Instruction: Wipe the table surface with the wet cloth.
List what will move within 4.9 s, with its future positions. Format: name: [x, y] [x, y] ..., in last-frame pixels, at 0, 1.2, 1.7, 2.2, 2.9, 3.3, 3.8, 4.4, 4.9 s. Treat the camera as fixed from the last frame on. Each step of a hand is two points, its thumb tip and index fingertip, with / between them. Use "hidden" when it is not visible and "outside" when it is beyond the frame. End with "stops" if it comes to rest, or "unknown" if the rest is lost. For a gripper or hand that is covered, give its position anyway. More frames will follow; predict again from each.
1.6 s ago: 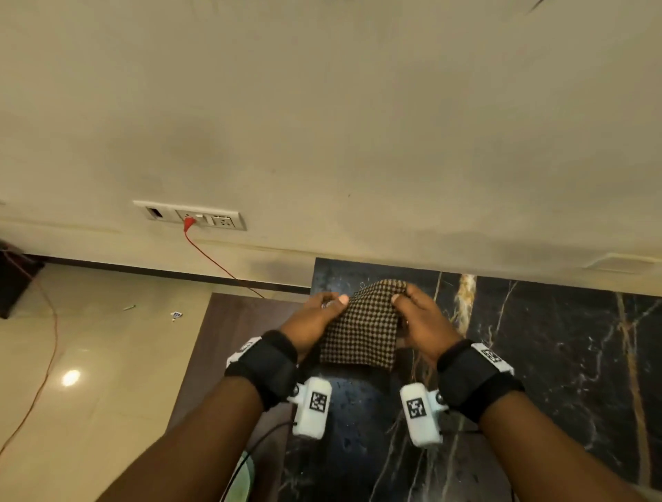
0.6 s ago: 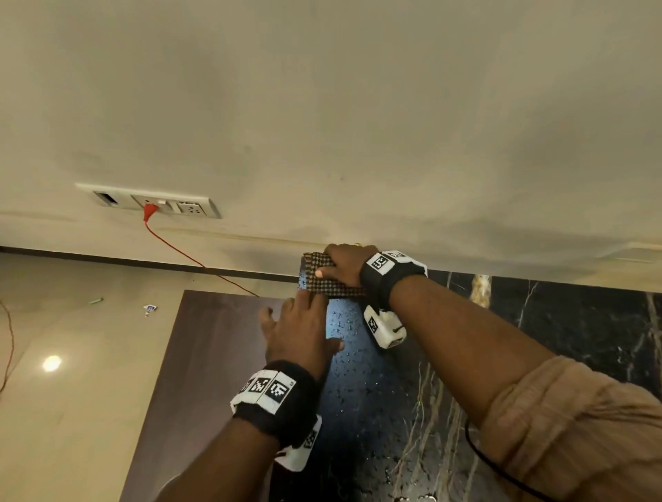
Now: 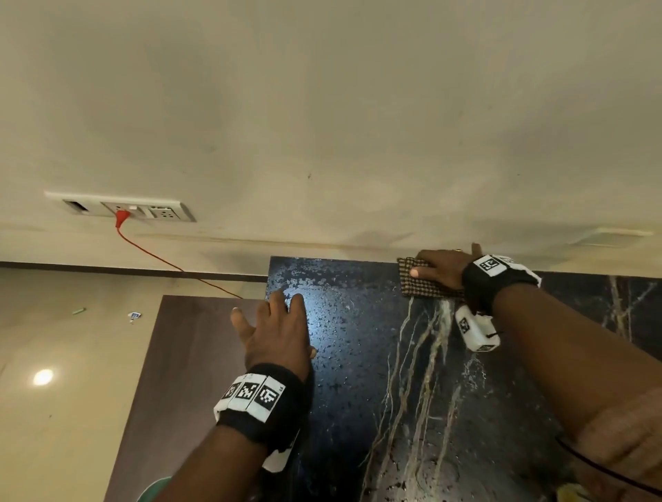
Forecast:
checkered cloth: [424, 279] [374, 281] [525, 287] [413, 280] [473, 320] [446, 469] outside outside outside
left hand: [316, 346]/[298, 297] [390, 361]/[376, 302] [398, 370]/[378, 303] [401, 372]/[382, 303] [399, 377]/[379, 312] [431, 486]/[408, 420] outside/[525, 499] outside outside
right hand: [411, 267]/[420, 268] [363, 277]/[378, 269] [518, 282]/[522, 276] [407, 280]/[416, 270] [450, 343]/[485, 298] outside/[452, 439] outside outside outside/[496, 484]

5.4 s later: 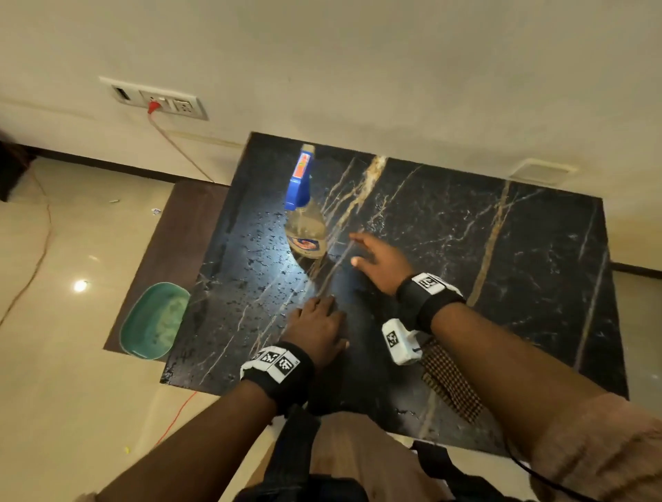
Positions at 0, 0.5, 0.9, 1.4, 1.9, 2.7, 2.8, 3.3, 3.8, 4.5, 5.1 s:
checkered cloth: [453, 379] [458, 368] [446, 250] [430, 178] [430, 177] [443, 181] [458, 182] [507, 188] [524, 190] [497, 185] [502, 187]
left hand: [348, 341]/[344, 312] [396, 335]/[395, 305] [410, 284]/[409, 256] [431, 227]/[427, 200] [455, 239]/[452, 195] [461, 232]/[458, 184] [463, 231]/[460, 183] [464, 232]/[459, 182] [462, 234]/[458, 183] [463, 235]/[462, 184] [508, 237]/[501, 195]
right hand: [352, 263]/[350, 237] [474, 387]/[459, 345] [439, 264]/[453, 232] [427, 181]/[440, 169] [421, 170]/[434, 180] [431, 178]/[446, 184] [447, 179]/[458, 187] [493, 182]/[499, 191] [511, 186]/[515, 192] [483, 181]/[486, 185] [487, 189]/[491, 189]

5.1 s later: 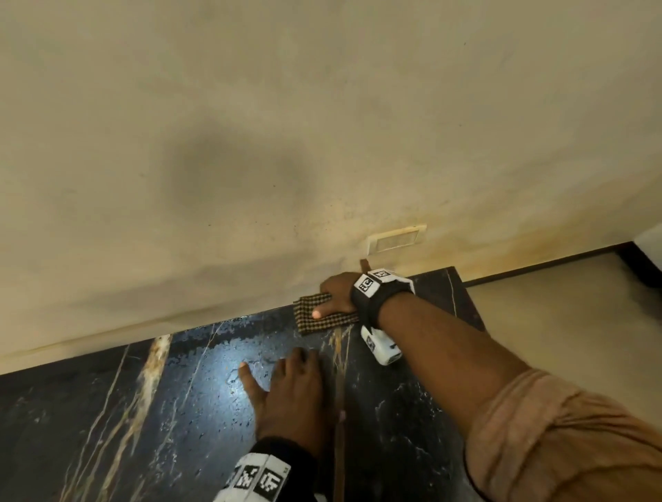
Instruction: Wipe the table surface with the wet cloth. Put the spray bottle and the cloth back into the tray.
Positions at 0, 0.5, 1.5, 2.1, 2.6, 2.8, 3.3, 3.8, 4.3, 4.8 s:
checkered cloth: [324, 313] [430, 287] [471, 327] [382, 318] [420, 375] [304, 444] outside outside stops
left hand: [344, 401]/[315, 338] [372, 413]/[347, 333] [373, 416]/[349, 334] [370, 415]/[333, 342] outside/[240, 475] outside outside outside outside outside
right hand: [312, 317]/[330, 302] [414, 280]/[425, 267] [466, 324]/[479, 335] [357, 339]/[364, 296] [387, 396]/[393, 346] [268, 491]/[265, 426] outside outside outside outside

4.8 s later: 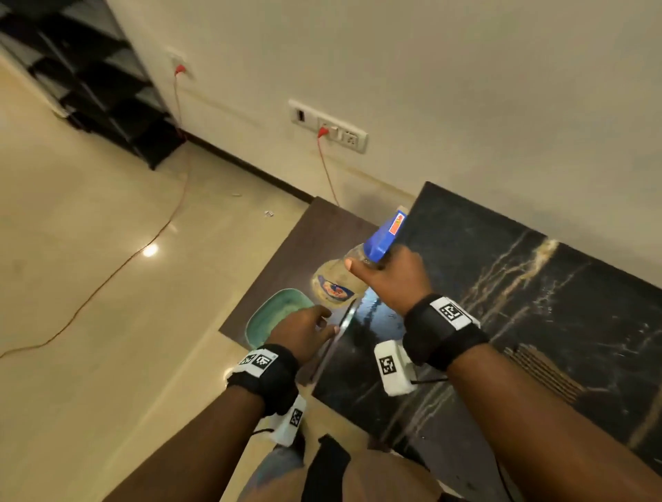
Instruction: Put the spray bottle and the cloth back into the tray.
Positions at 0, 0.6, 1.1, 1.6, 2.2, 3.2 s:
checkered cloth: [543, 375] [543, 375] [543, 375] [543, 375] [524, 388] [346, 283]
clear spray bottle with blue nozzle: [357, 265] [276, 325] [268, 335] [261, 331] [261, 331] hidden
left hand: [337, 326]/[330, 315] [250, 376]/[250, 372] [260, 378]/[261, 369] [374, 342]/[373, 332] [511, 397]/[502, 375] [325, 285]/[327, 271]
right hand: [349, 262]/[371, 275] [258, 330]/[266, 330] [275, 340]/[284, 321] [433, 321]/[431, 317] [547, 399]/[551, 413] [356, 288]/[359, 275]

